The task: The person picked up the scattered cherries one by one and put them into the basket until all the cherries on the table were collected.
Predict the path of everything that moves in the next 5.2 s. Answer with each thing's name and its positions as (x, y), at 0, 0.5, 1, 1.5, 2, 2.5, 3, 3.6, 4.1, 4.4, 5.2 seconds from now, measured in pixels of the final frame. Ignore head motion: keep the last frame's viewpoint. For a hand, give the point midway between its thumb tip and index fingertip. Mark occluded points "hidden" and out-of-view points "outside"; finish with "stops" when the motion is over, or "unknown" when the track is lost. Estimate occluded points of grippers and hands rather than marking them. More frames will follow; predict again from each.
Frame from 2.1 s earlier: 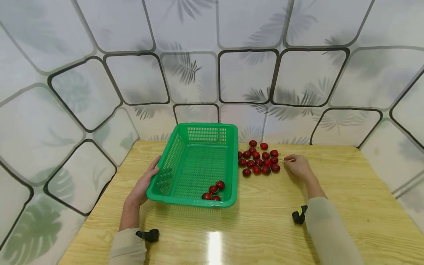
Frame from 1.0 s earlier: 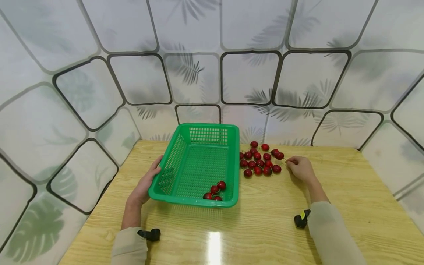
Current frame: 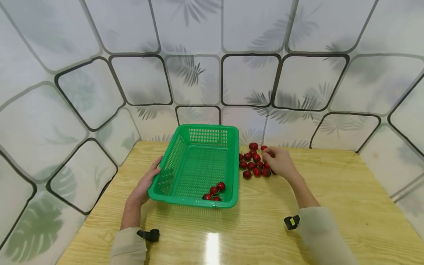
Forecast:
dark red cherry: (253, 146) (222, 155) (201, 177) (203, 191) stops
right hand: (262, 154) (232, 161) (213, 179) (214, 187) (216, 187) (212, 187) (207, 173) (236, 157) (270, 161) (285, 168) (285, 166)

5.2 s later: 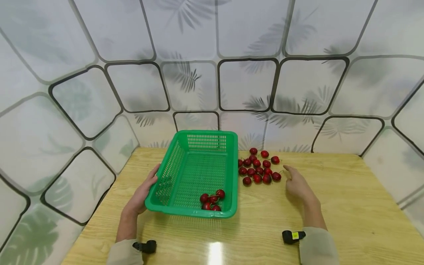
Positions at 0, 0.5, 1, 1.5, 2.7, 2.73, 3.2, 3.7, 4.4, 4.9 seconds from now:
dark red cherry: (276, 177) (278, 180) (278, 180) (280, 169) (216, 168) (213, 169) (190, 192) (197, 196) stops
right hand: (286, 172) (282, 174) (281, 180) (283, 174) (225, 172) (223, 173) (200, 188) (201, 194) (209, 196) (208, 194)

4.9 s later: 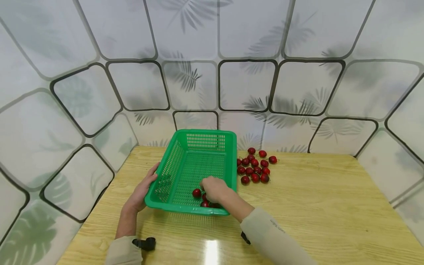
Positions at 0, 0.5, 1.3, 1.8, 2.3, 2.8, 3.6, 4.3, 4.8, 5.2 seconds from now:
right hand: (207, 193) (208, 194) (205, 187) (211, 166) (247, 157) (273, 169) (270, 179) (269, 182) (271, 183) (273, 179)

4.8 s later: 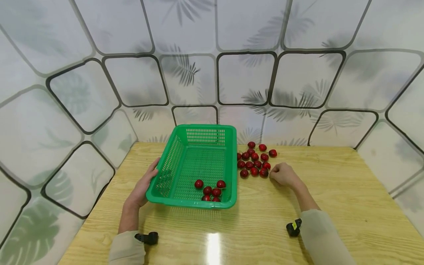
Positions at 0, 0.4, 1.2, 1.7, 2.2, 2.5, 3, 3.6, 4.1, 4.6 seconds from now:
bright red cherry: (266, 166) (268, 161) (245, 148) (214, 157) (208, 168) (211, 178) (211, 179) hidden hidden (216, 177)
right hand: (271, 177) (273, 173) (248, 162) (224, 168) (219, 174) (219, 179) (221, 181) (219, 179) (211, 169) (235, 153)

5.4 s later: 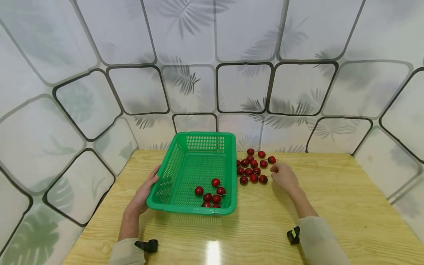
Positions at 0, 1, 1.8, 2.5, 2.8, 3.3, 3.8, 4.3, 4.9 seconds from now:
dark red cherry: (257, 171) (258, 171) (260, 169) (252, 155) (238, 154) (215, 167) (210, 186) stops
right hand: (272, 172) (268, 181) (272, 176) (264, 162) (251, 161) (226, 172) (218, 184) (219, 191) (214, 184)

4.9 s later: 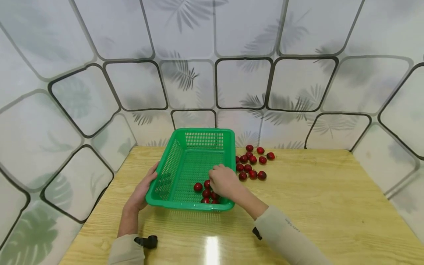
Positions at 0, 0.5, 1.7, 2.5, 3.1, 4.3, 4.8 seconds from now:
dark red cherry: (262, 175) (262, 175) (262, 175) (260, 177) (264, 174) hidden (198, 192)
right hand: (213, 181) (210, 172) (259, 169) (258, 169) (264, 165) (209, 168) (202, 184)

